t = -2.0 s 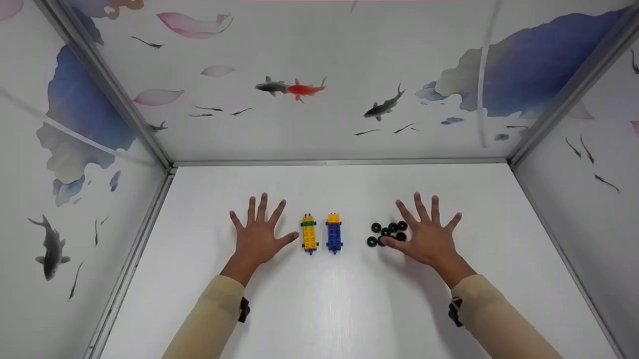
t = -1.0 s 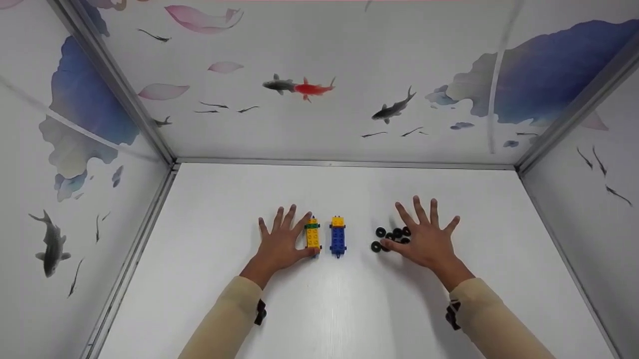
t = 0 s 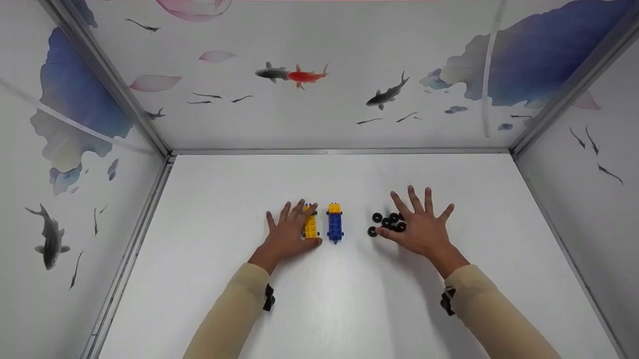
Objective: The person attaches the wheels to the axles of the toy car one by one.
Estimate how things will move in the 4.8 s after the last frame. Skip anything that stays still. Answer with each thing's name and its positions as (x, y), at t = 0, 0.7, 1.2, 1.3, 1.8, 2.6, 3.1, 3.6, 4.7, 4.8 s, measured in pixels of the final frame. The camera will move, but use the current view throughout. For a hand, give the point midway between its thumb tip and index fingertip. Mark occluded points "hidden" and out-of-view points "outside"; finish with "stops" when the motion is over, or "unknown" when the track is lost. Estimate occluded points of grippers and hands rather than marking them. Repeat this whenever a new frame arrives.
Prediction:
yellow toy car with green stripe: (310, 223) (310, 225) (310, 220) (312, 220) (316, 223) (320, 226) (325, 230) (330, 233) stops
small black wheel: (372, 231) (372, 231) (372, 231) (372, 231) (372, 233) (374, 229) (369, 221) (357, 219) (346, 219) (346, 220)
left hand: (324, 223) (323, 225) (324, 221) (325, 221) (326, 218) (324, 215) (329, 220) (336, 223) stops

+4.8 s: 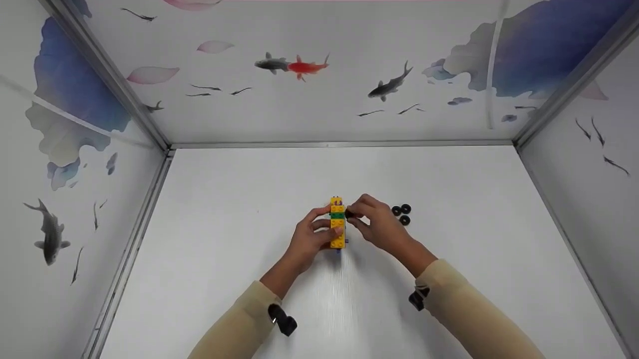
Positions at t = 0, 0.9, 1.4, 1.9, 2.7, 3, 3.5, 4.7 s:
left hand: (343, 217) (344, 221) (344, 222) (342, 216) (335, 211) (339, 213) (341, 218) (343, 230)
right hand: (351, 218) (352, 220) (351, 220) (353, 218) (381, 219) (389, 221) (401, 223) (410, 227)

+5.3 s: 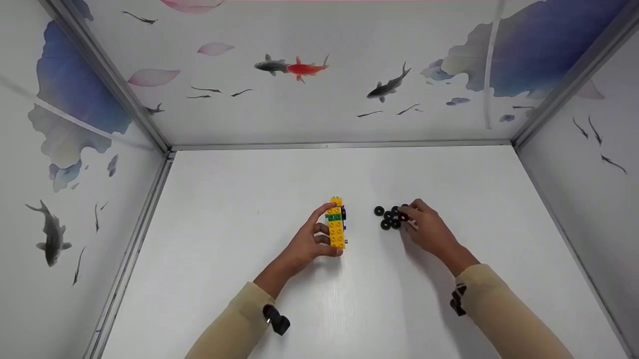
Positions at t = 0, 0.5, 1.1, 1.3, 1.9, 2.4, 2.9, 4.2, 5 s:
small black wheel: (403, 216) (391, 216) (385, 219) (382, 221) (364, 226) (354, 232) stops
left hand: (343, 227) (341, 225) (340, 224) (341, 224) (343, 221) (343, 221) (343, 219) (345, 214) (345, 213)
right hand: (404, 219) (391, 219) (385, 222) (381, 223) (363, 230) (354, 237) stops

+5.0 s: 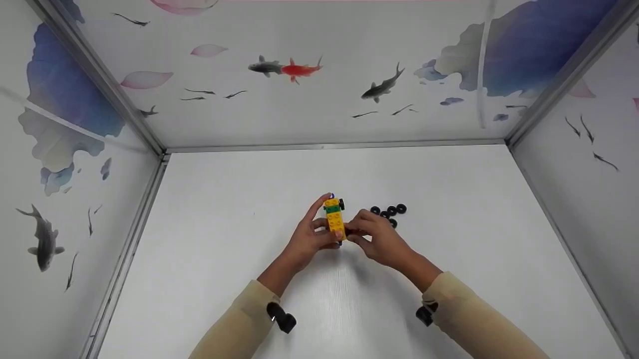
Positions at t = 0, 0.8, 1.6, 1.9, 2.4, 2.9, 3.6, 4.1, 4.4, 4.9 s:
yellow toy car with green stripe: (335, 219) (335, 218) (340, 223) (344, 226) (345, 228) (344, 226) (342, 222) (339, 226) (338, 229) (336, 231)
small black wheel: (341, 204) (342, 203) hidden hidden hidden hidden (358, 226) (352, 239) (345, 244) (335, 247)
small black wheel: (347, 231) (346, 231) (352, 238) (354, 241) (352, 244) (347, 243) hidden hidden hidden hidden
left hand: (340, 213) (342, 223) (347, 229) (351, 232) (350, 233) (346, 231) (333, 218) (330, 215) (330, 213) (332, 210)
right hand: (349, 236) (348, 222) (346, 201) (344, 202) (345, 205) (349, 204) (355, 209) (352, 225) (349, 231) (347, 235)

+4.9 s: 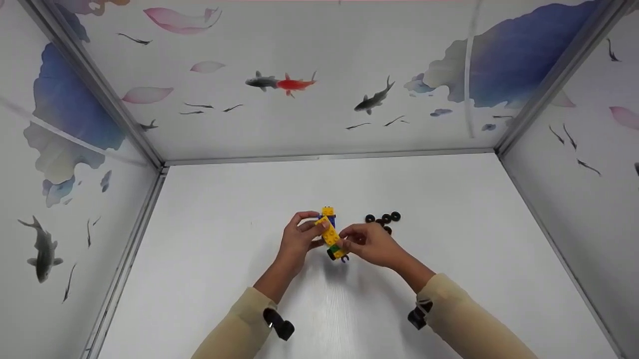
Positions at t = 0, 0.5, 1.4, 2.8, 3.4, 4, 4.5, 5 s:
small black wheel: (332, 254) (325, 255) (326, 248) hidden (328, 246) (321, 244) stops
left hand: (328, 218) (331, 215) (338, 220) (346, 235) (345, 238) (337, 237) stops
right hand: (342, 242) (339, 246) (342, 239) (344, 238) (344, 238) (370, 235) (389, 233) (391, 238)

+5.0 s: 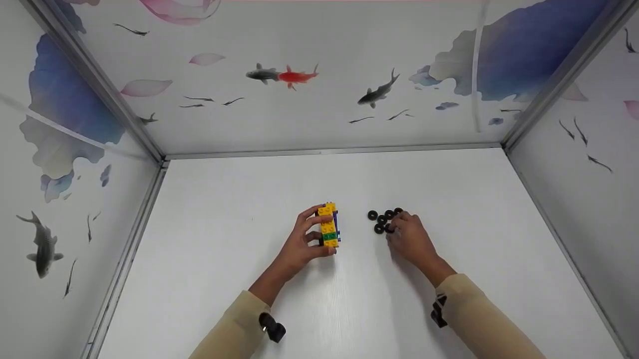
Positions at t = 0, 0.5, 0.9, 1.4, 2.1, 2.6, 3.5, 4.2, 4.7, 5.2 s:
yellow toy car with green stripe: (329, 227) (331, 229) (332, 229) (336, 231) (338, 232) (340, 234) (343, 232) (344, 232) (337, 227) (334, 227)
small black wheel: (321, 241) (323, 243) (324, 243) (328, 244) (330, 245) (332, 247) (334, 245) (336, 246) (330, 241) (326, 241)
small black wheel: (390, 228) (393, 226) (381, 220) (361, 214) (350, 217) (351, 221) (352, 218) (352, 218) (343, 213) (340, 214)
left hand: (338, 234) (339, 237) (341, 236) (345, 237) (347, 238) (350, 240) (352, 238) (353, 238) (346, 233) (344, 234)
right hand: (393, 234) (393, 230) (382, 222) (362, 217) (352, 220) (354, 221) (354, 221) (355, 220) (367, 222) (392, 223)

